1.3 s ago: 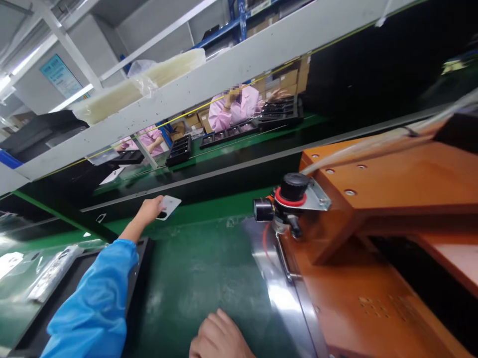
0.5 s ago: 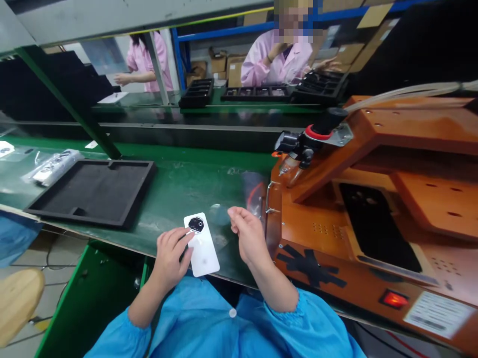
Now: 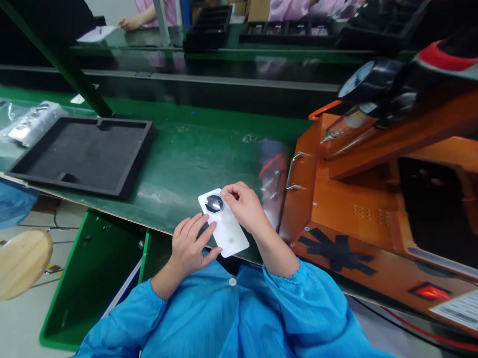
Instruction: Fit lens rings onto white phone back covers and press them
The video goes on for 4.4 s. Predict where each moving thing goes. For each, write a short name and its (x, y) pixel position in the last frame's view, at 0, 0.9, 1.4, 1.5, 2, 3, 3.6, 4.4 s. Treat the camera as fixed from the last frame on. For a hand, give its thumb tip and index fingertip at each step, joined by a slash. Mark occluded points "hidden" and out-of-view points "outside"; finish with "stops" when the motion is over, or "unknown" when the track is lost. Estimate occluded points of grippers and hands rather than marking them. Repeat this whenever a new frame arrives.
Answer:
white phone back cover: (223, 223) (225, 223) (225, 223) (225, 223) (225, 224) (225, 223) (219, 223) (454, 194)
left hand: (220, 246)/(216, 223) (221, 249)/(217, 223) (220, 249)/(217, 223) (221, 249)/(217, 223) (220, 249)/(216, 224) (221, 250)/(217, 224) (219, 249)/(215, 224) (199, 212)/(201, 204)
right hand: (223, 191)/(222, 197) (220, 195)/(218, 201) (220, 194)/(218, 200) (220, 194)/(218, 200) (220, 194)/(219, 199) (219, 195)/(219, 200) (229, 206)/(223, 195) outside/(450, 215)

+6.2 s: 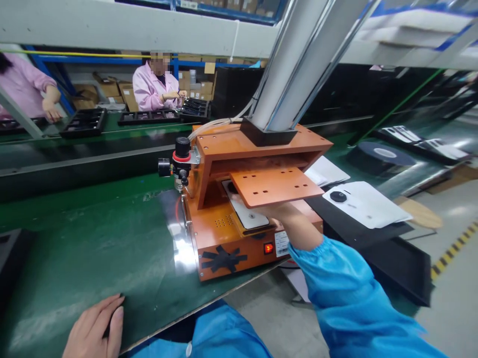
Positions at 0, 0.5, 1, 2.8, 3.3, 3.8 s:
left hand: (121, 310)/(122, 300) (212, 267)/(186, 235) (216, 256)/(189, 230) unknown

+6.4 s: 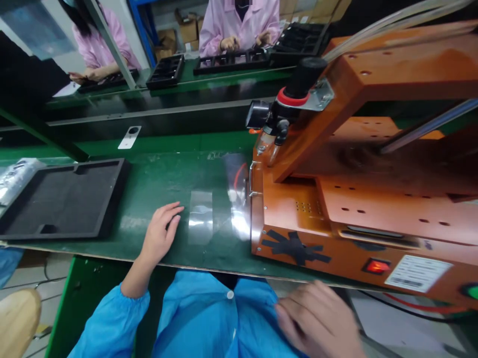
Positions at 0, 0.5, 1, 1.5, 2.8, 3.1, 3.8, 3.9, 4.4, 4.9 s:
white phone back cover: (130, 137) (130, 137) (130, 137) (130, 137) (130, 137) (145, 133) (146, 146) (149, 181) (198, 242) (204, 242)
clear plastic backing sheet: (200, 217) (204, 215) (203, 213) (201, 212) (223, 213) (221, 209) (221, 209) (221, 209) hidden hidden
small clear lens film: hidden hidden hidden hidden hidden hidden (211, 263) (209, 257) (198, 239) (191, 226)
left hand: (179, 217)/(184, 209) (202, 234)/(203, 216) (197, 226)/(197, 227) (197, 226)/(200, 228) (212, 226)/(217, 209) (158, 144)/(153, 144) (137, 153)/(130, 140) (138, 184)/(139, 172) (198, 279)/(185, 251) (209, 281)/(206, 257)

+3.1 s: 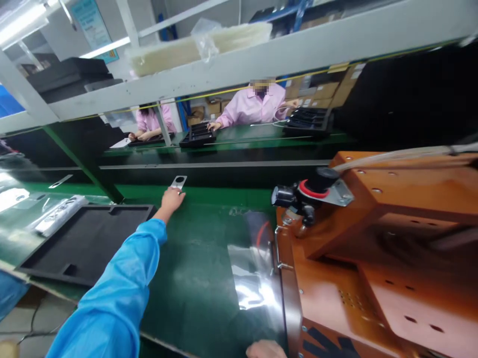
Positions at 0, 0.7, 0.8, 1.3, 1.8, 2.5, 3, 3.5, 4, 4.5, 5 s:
white phone back cover: (177, 186) (176, 197) (175, 233) (219, 320) (225, 320) stops
small clear lens film: hidden outside (234, 349) (220, 316) (211, 294) (212, 293) stops
left hand: (185, 194)/(181, 193) (167, 202)/(163, 190) (164, 233)/(167, 221) outside/(203, 331) outside/(227, 346) outside/(230, 346) outside/(230, 347) outside/(229, 349) outside/(229, 349) stops

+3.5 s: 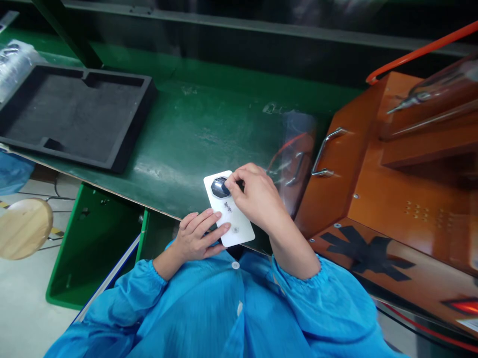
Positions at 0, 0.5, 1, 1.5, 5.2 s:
white phone back cover: (229, 209) (228, 208) (229, 208) (229, 208) (474, 199)
left hand: (224, 246)/(227, 225) (224, 245)/(227, 225) (224, 245)/(227, 225) (223, 245)/(227, 225) (317, 288)/(312, 294)
right hand: (230, 182)/(228, 188) (230, 179)/(229, 185) (230, 178)/(229, 184) (230, 178)/(229, 184) outside

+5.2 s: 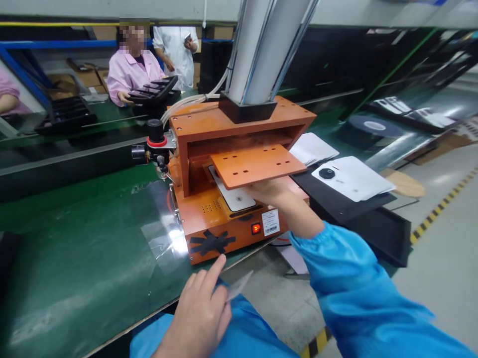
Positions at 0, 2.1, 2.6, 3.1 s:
white phone back cover: (239, 285) (373, 200) (345, 175) hidden
right hand: (238, 177)/(237, 168) (390, 207)/(386, 219) (349, 176)/(349, 175) unknown

